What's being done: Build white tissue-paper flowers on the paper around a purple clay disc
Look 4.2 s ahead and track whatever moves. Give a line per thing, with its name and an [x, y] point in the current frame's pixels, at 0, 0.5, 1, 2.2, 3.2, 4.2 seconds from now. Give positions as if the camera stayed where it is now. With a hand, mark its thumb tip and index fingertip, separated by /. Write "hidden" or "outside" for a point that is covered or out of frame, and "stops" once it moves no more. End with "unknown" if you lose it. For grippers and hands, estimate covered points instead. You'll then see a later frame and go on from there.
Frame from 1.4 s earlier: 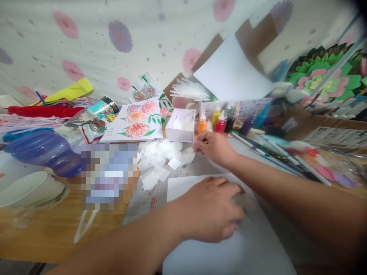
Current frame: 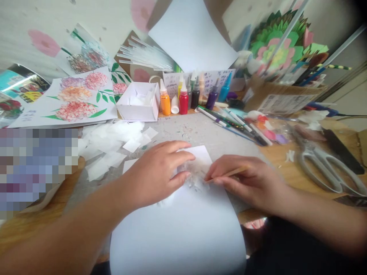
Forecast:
wooden stick tool: [229, 173] [228, 197] [221, 213] hidden [228, 155] [186, 129]
white paper sheet with tissue flowers: [179, 214] [179, 215] [179, 215] [179, 215] [190, 206] [190, 206]
left hand: [189, 170]/[196, 160] [189, 175]/[194, 164] [188, 174]/[196, 170] [192, 175]/[202, 163] [192, 191]/[200, 183] [193, 199]/[198, 189]
right hand: [216, 181]/[213, 184] [218, 191]/[208, 192] [213, 199]/[206, 200] [295, 193]/[257, 191] [217, 160]/[217, 166] [179, 137]/[178, 141]

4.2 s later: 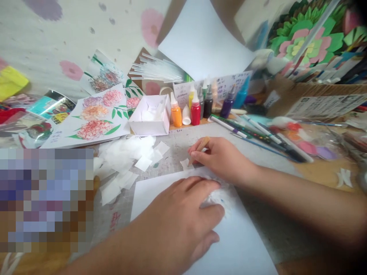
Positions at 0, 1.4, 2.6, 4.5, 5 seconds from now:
wooden stick tool: [201, 145] [269, 198] [274, 199] [342, 271] [280, 188]
white paper sheet with tissue flowers: [212, 241] [212, 241] [212, 241] [226, 267] [217, 234]
small white tissue square: [185, 163] [231, 196] hidden hidden hidden
left hand: [216, 238]/[220, 222] [210, 229]/[225, 216] [202, 196]/[212, 187] [197, 267]/[223, 253] unknown
right hand: [193, 154]/[193, 159] [250, 203]/[244, 207] [253, 207]/[248, 208] [290, 266]/outside [257, 187]/[274, 204]

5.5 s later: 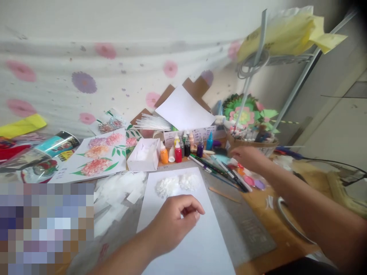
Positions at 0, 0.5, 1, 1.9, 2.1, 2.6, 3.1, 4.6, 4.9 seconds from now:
purple clay in plastic wrapper: hidden hidden hidden [184, 206] [185, 220] [185, 210] [181, 213] [186, 225] [186, 233]
left hand: [199, 215]/[202, 218] [190, 228]/[197, 233] [186, 225]/[194, 230] [176, 191]/[186, 191] [188, 209]/[192, 207] [198, 226]/[192, 212] [199, 234]/[189, 215] [201, 255]/[188, 232] [202, 267]/[189, 242]
right hand: [229, 158]/[230, 155] [210, 145]/[212, 140] unknown

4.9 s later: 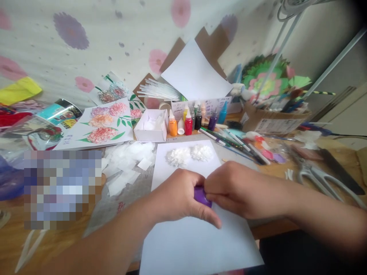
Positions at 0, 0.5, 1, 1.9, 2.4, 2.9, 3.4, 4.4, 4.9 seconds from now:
purple clay in plastic wrapper: [202, 196] [199, 177] [198, 173] [195, 175] [197, 184] [198, 178] [203, 177] [190, 174] [184, 161]
left hand: [222, 225]/[204, 203] [216, 185]/[203, 180] [216, 186]/[202, 175] [215, 184]/[202, 177] [223, 207]/[205, 190] [217, 196]/[204, 185] [216, 191]/[211, 182] [200, 167]/[198, 167] [192, 155]/[190, 152]
right hand: [208, 199]/[224, 206] [212, 174]/[221, 181] [217, 175]/[219, 186] [219, 175]/[226, 184] [204, 189]/[212, 200] [210, 172]/[219, 185] [214, 163]/[222, 177] unknown

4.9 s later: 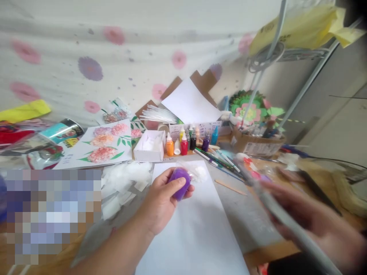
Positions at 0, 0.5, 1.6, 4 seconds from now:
purple clay in plastic wrapper: [180, 183] [172, 177] [183, 188] [189, 201]
large silver scissors: hidden [231, 205] [226, 203] [238, 220]
left hand: [187, 177]/[186, 173] [179, 172]/[177, 169] [192, 189]/[190, 184] [199, 212]/[200, 197]

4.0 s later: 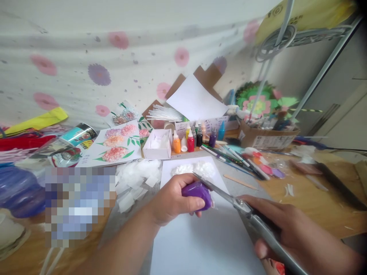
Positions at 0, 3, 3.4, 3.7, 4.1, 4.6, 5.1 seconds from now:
purple clay in plastic wrapper: [198, 195] [210, 197] [204, 193] [202, 193] [205, 197] [203, 195] [206, 199]
large silver scissors: [248, 212] hidden [315, 185] stops
left hand: [208, 204]/[209, 191] [226, 221]/[218, 184] [217, 207]/[213, 179] [211, 201]/[210, 185] [211, 199]/[211, 196] [205, 205]/[201, 199] [203, 205]/[202, 202]

